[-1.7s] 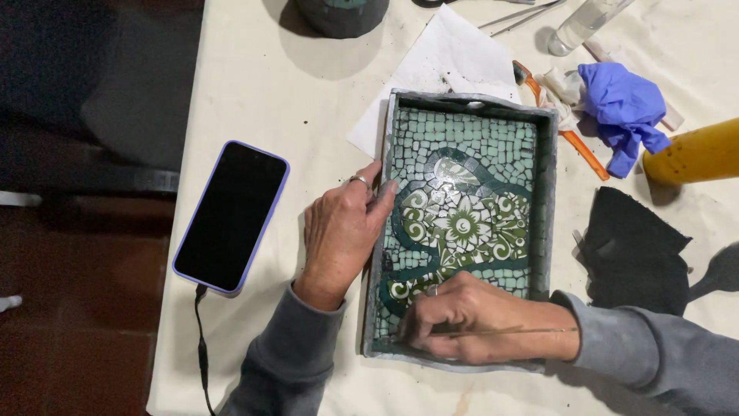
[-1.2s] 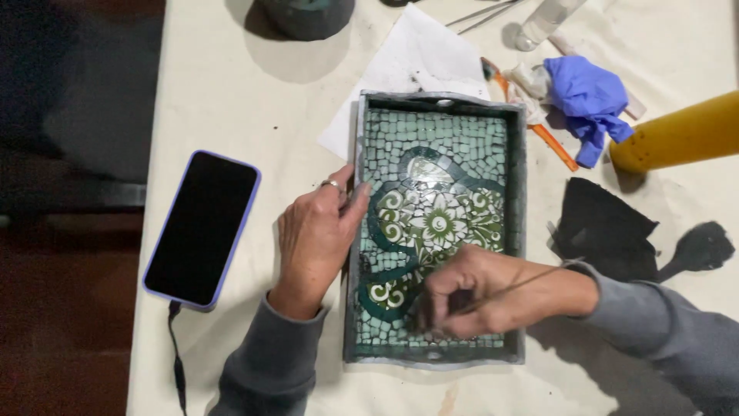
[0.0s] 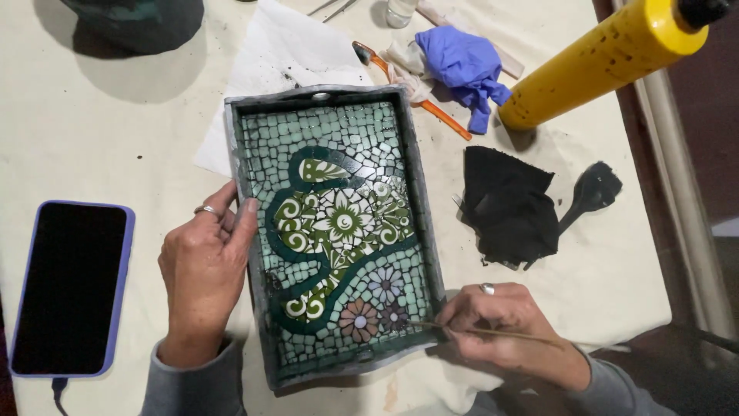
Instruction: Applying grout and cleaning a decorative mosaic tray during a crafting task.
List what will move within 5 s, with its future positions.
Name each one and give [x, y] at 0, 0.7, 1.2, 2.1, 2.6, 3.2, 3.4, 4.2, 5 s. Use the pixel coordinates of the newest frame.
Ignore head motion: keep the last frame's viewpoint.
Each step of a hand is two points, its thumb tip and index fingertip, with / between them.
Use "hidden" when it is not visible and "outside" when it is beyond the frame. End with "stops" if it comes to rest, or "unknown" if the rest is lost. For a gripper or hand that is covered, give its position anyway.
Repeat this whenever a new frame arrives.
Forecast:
thin wooden stick: [508, 335] [466, 295] [454, 314] [411, 297] [419, 278] [422, 290] [367, 252] [341, 196] [371, 213]
left hand: [247, 208]/[234, 185] [249, 209]/[235, 186] [250, 209]/[234, 186] [248, 210]/[229, 187] [241, 205]/[231, 188] [240, 206]/[226, 182] [240, 207]/[228, 186] [250, 215]/[229, 203] [254, 220]/[234, 200]
right hand: [450, 343]/[463, 341] [420, 294]/[430, 291] [394, 298]/[411, 299] [345, 279]/[315, 240] [340, 263]/[300, 232] [345, 272]/[302, 245] [342, 259]/[305, 228] [309, 178]/[284, 141] [314, 175]/[284, 138]

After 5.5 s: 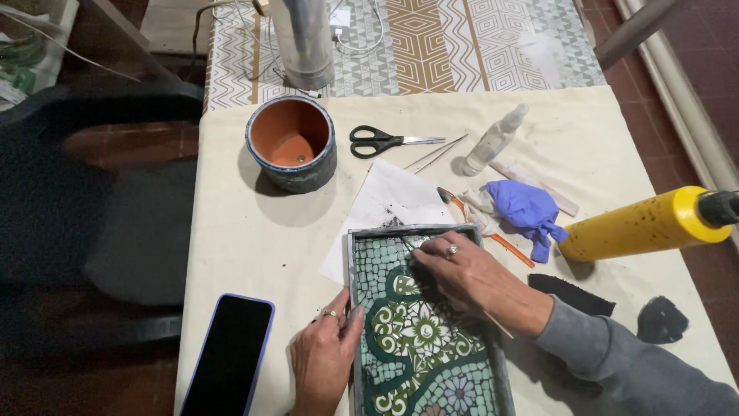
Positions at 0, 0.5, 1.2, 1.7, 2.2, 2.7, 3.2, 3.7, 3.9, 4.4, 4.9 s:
green mosaic tray: [424, 334] [423, 335] [422, 333] [424, 330] [422, 323] [424, 317] [424, 328] stops
thin wooden stick: [458, 289] [429, 310] [434, 304] [528, 268] [516, 242] [568, 264] stops
black cloth: [570, 295] [570, 295] [570, 295] [570, 295] [572, 308] [645, 349] [510, 283] [392, 236] [384, 262] [383, 253] [393, 269]
right hand: [434, 278]/[412, 253] [401, 297]/[381, 272] [407, 293]/[382, 265] [546, 276]/[548, 255] [559, 302]/[566, 278] [664, 329]/[645, 325] [512, 310]/[522, 278] [381, 287]/[356, 253] [384, 335]/[360, 304] [375, 282]/[359, 248] [375, 296]/[362, 263]

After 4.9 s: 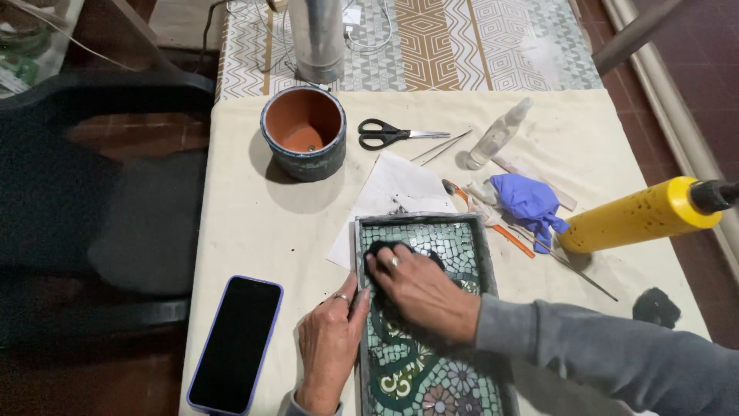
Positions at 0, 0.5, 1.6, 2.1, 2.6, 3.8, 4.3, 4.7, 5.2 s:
black cloth: [402, 257] [415, 297] [413, 291] [414, 285] [384, 259] [420, 349] [422, 314] [431, 321] [431, 289]
right hand: [383, 284]/[371, 251] [392, 337]/[374, 312] [400, 332]/[390, 324] [400, 329]/[386, 329] [395, 306]/[379, 294] [409, 388]/[390, 383] [409, 352]/[384, 349] [429, 359]/[403, 357] [436, 327]/[408, 323]

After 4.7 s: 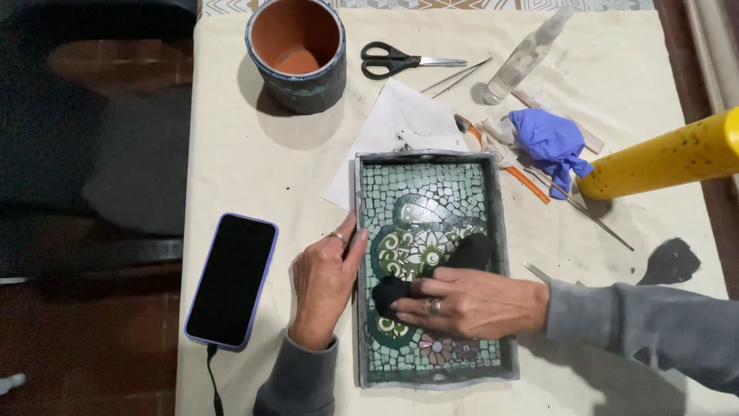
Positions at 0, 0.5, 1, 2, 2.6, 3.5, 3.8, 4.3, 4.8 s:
black cloth: [433, 275] [434, 242] [444, 252] [413, 240] [423, 273] [406, 182] [418, 267] [423, 257] [403, 272]
right hand: [429, 313]/[402, 311] [439, 281]/[409, 277] [409, 317]/[385, 305] [409, 298]/[387, 295] [409, 351]/[386, 349] [397, 223]/[381, 209] [403, 340]/[378, 329] [401, 349]/[380, 323] [416, 298]/[398, 284]

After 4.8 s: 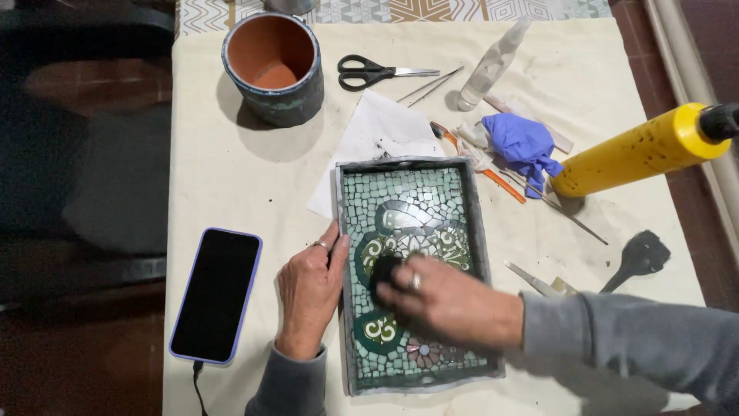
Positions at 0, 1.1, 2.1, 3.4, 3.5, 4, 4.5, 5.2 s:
green mosaic tray: [416, 272] [414, 266] [414, 264] [415, 256] [416, 255] [416, 258] [415, 257] [419, 262]
black cloth: [387, 275] [403, 162] [469, 188] [396, 245] [392, 243] [378, 249] [397, 239] [391, 249]
left hand: [345, 243]/[336, 229] [347, 325]/[335, 305] [285, 244]/[264, 213] [299, 272]/[259, 248] stops
right hand: [400, 300]/[383, 287] [413, 157]/[405, 141] [480, 224]/[477, 201] [320, 270]/[325, 259] [326, 284]/[328, 271] [331, 281]/[320, 256] [337, 265]/[328, 233] [325, 266]/[315, 249]

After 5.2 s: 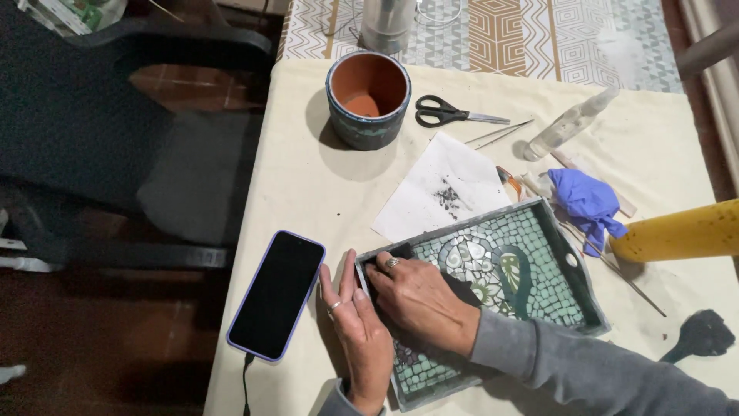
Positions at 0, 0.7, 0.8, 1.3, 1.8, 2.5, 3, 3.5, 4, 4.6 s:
green mosaic tray: [479, 299] [479, 297] [482, 300] [479, 290] [484, 290] [455, 289] [461, 293] [481, 303] [483, 297] [484, 294]
thin wooden stick: [614, 270] [614, 270] [614, 270] [614, 270] [614, 270] [614, 270] [618, 259] [663, 345] [457, 279] [455, 288]
black cloth: [439, 281] [443, 272] [446, 269] [400, 307] [443, 296] [438, 329] [441, 344] stops
left hand: [361, 293]/[324, 262] [359, 296]/[325, 265] [360, 296]/[326, 266] [359, 290]/[325, 263] [362, 289]/[329, 262] [360, 291]/[327, 269] [376, 298]/[339, 267] [354, 293]/[339, 261] [352, 291]/[331, 262] [354, 289]/[331, 263]
right hand: [381, 288]/[374, 270] [383, 297]/[381, 280] [386, 296]/[391, 286] [412, 327]/[408, 312] [415, 345]/[406, 335] [460, 385]/[440, 358] [644, 301]/[644, 277] [579, 332]/[590, 322] [392, 280]/[400, 279] [388, 273]/[391, 278]

